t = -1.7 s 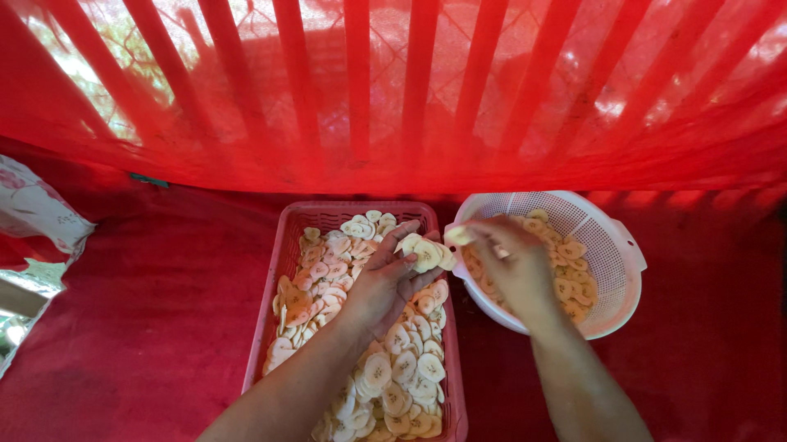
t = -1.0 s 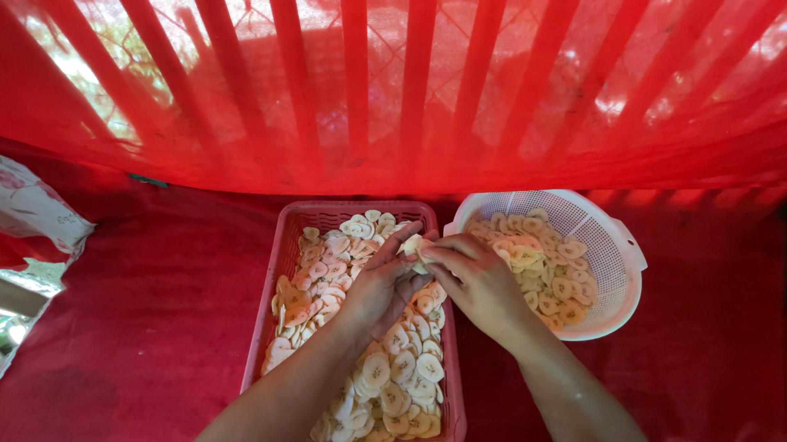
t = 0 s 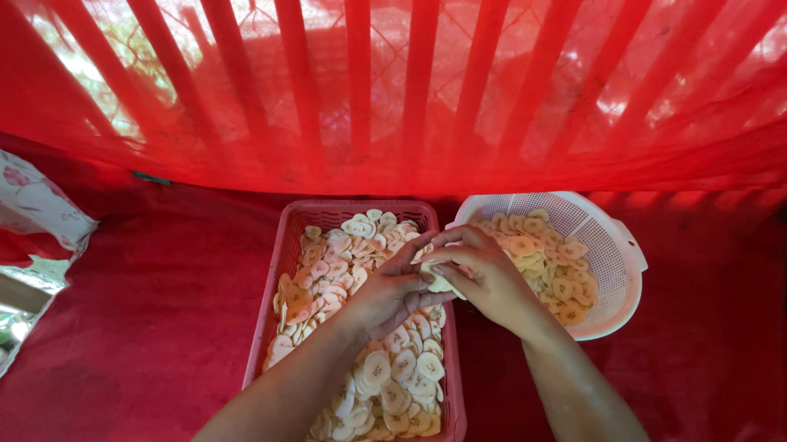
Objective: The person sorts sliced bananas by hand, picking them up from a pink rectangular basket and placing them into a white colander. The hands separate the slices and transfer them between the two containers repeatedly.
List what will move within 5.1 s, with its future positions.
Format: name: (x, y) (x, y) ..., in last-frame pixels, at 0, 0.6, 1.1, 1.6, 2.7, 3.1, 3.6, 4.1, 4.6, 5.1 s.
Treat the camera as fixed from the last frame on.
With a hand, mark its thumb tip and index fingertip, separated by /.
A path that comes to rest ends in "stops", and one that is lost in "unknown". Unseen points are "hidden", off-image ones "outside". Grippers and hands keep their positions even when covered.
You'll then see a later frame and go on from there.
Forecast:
bunch of banana slices: (435, 273) (430, 261) (435, 261) (446, 288) (427, 253) (433, 263) (425, 257) (433, 258) (431, 255) hidden
left hand: (429, 283)/(439, 235) (414, 274)/(422, 226) (424, 273)/(425, 226) (435, 285)/(436, 238) (424, 279)/(421, 226) (433, 282)/(424, 231) (421, 268)/(411, 224) (425, 270)/(415, 224) (421, 266)/(410, 211) (443, 297)/(434, 256)
right hand: (439, 271)/(428, 257) (460, 266)/(453, 243) (442, 258)/(432, 243) (438, 269)/(434, 251) (435, 271)/(434, 257) (441, 261)/(437, 255) (483, 238)/(479, 220) (443, 267)/(434, 252) (494, 228)/(493, 215) (534, 215)/(531, 198)

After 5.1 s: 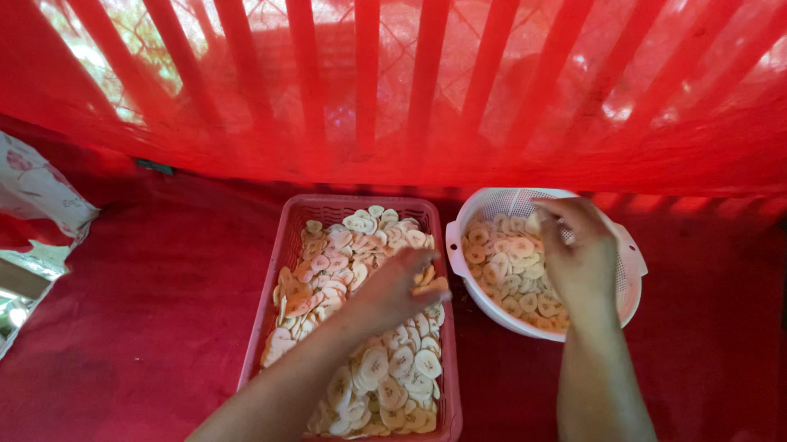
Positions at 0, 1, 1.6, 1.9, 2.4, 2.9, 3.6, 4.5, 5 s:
small stack of banana slices: hidden (413, 248) (423, 254) (421, 251) (419, 248) (420, 246) (432, 251) (432, 248) (443, 258)
left hand: (444, 293)/(436, 253) (409, 247)/(416, 232) (425, 261)/(428, 236) (426, 257)/(425, 232) (405, 241)/(421, 226) (430, 270)/(431, 228) (433, 271)/(431, 226) (426, 258)/(420, 219) (432, 268)/(433, 229)
right hand: (538, 215)/(536, 198) (428, 267)/(425, 249) (462, 241)/(461, 230) (511, 228)/(507, 208) (511, 224)/(513, 212) (434, 263)/(434, 241) (448, 259)/(445, 234) (452, 260)/(443, 244) (480, 240)/(477, 220)

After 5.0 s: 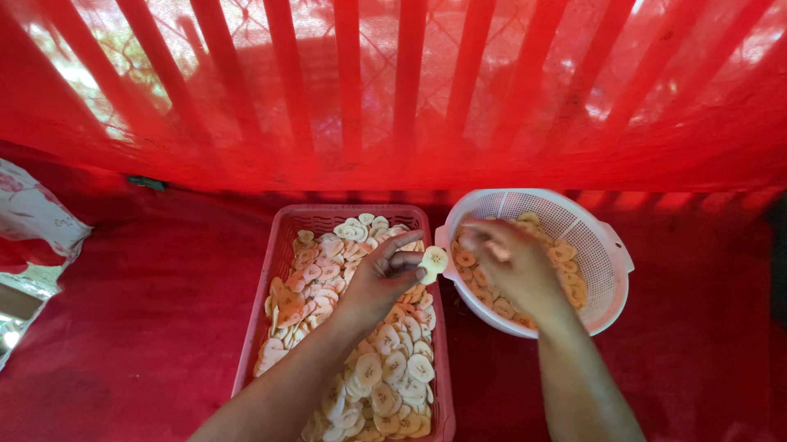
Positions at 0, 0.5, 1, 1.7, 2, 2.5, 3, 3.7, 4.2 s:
handful of banana slices: hidden hidden hidden hidden hidden hidden hidden (379, 253) (430, 236)
left hand: (421, 273)/(420, 234) (417, 266)/(413, 232) (425, 271)/(422, 237) (415, 331)/(403, 312) (406, 343)/(403, 320) (409, 346)/(407, 309) (413, 358)/(413, 325) (381, 239)/(378, 228) (426, 232)/(433, 213)
right hand: (465, 244)/(461, 224) (481, 239)/(476, 226) (448, 265)/(440, 252) (515, 228)/(514, 213) (522, 227)/(521, 212) (521, 227)/(519, 213) (518, 229)/(514, 215) (451, 265)/(445, 245) (453, 271)/(453, 238)

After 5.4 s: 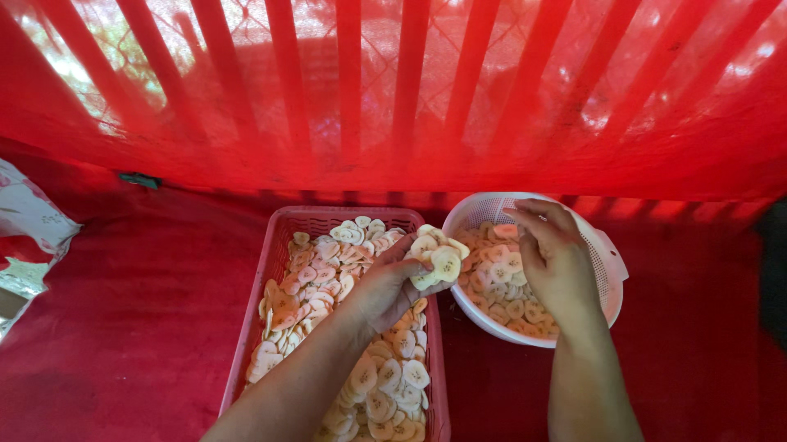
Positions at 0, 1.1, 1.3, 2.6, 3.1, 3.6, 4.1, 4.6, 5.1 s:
banana slice: hidden (448, 249) (497, 229) hidden hidden hidden hidden hidden hidden
left hand: (427, 264)/(438, 235) (428, 262)/(435, 231) (432, 261)/(436, 232) (441, 262)/(431, 227) (421, 252)/(432, 224) (419, 246)/(433, 231) (412, 241)/(431, 230) (419, 248)/(440, 231) (421, 250)/(438, 233)
right hand: (514, 234)/(503, 209) (462, 264)/(456, 247) (509, 233)/(504, 216) (470, 254)/(468, 236) (441, 281)/(438, 254) (441, 271)/(436, 251) (486, 246)/(486, 231) (439, 278)/(437, 254) (493, 240)/(489, 223)

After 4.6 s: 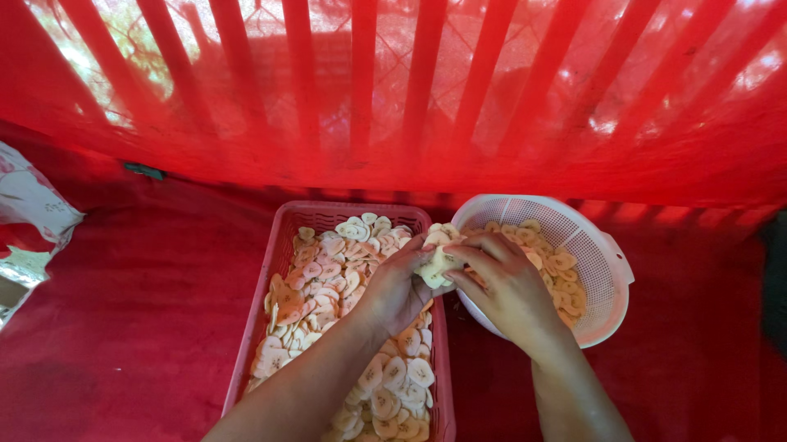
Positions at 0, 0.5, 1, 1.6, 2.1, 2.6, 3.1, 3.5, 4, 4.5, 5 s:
handful of banana slices: (439, 257) (444, 256) (438, 257) (445, 273) (446, 269) (439, 265) (444, 258) (437, 258) (450, 281) (438, 268) (440, 267)
left hand: (428, 247)/(450, 231) (430, 249)/(447, 233) (426, 243)/(448, 235) (437, 270)/(463, 244) (438, 262)/(455, 245) (434, 253)/(450, 243) (430, 252)/(449, 237) (429, 253)/(445, 234) (448, 279)/(464, 248) (419, 246)/(446, 232) (427, 258)/(451, 231)
right hand: (449, 278)/(448, 254) (504, 241)/(500, 224) (486, 250)/(480, 231) (458, 284)/(441, 259) (474, 255)/(464, 236) (460, 278)/(456, 250) (507, 245)/(502, 228) (487, 259)/(476, 237) (463, 263)/(459, 248) (493, 249)/(499, 232) (446, 272)/(443, 256)

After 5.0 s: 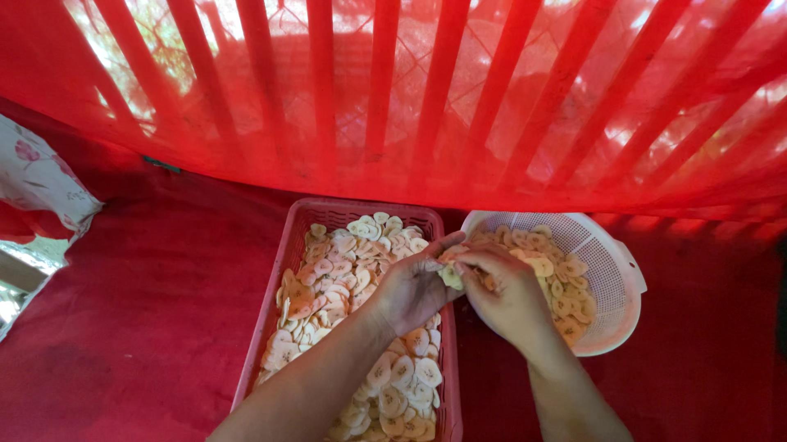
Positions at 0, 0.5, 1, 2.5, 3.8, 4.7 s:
left hand: (439, 258)/(463, 232) (447, 258)/(462, 237) (450, 253)/(464, 252) (438, 250)/(450, 224) stops
right hand: (458, 272)/(456, 257) (497, 243)/(495, 228) (465, 257)/(463, 241) (448, 279)/(450, 252) (460, 270)/(456, 245) (462, 262)/(458, 246)

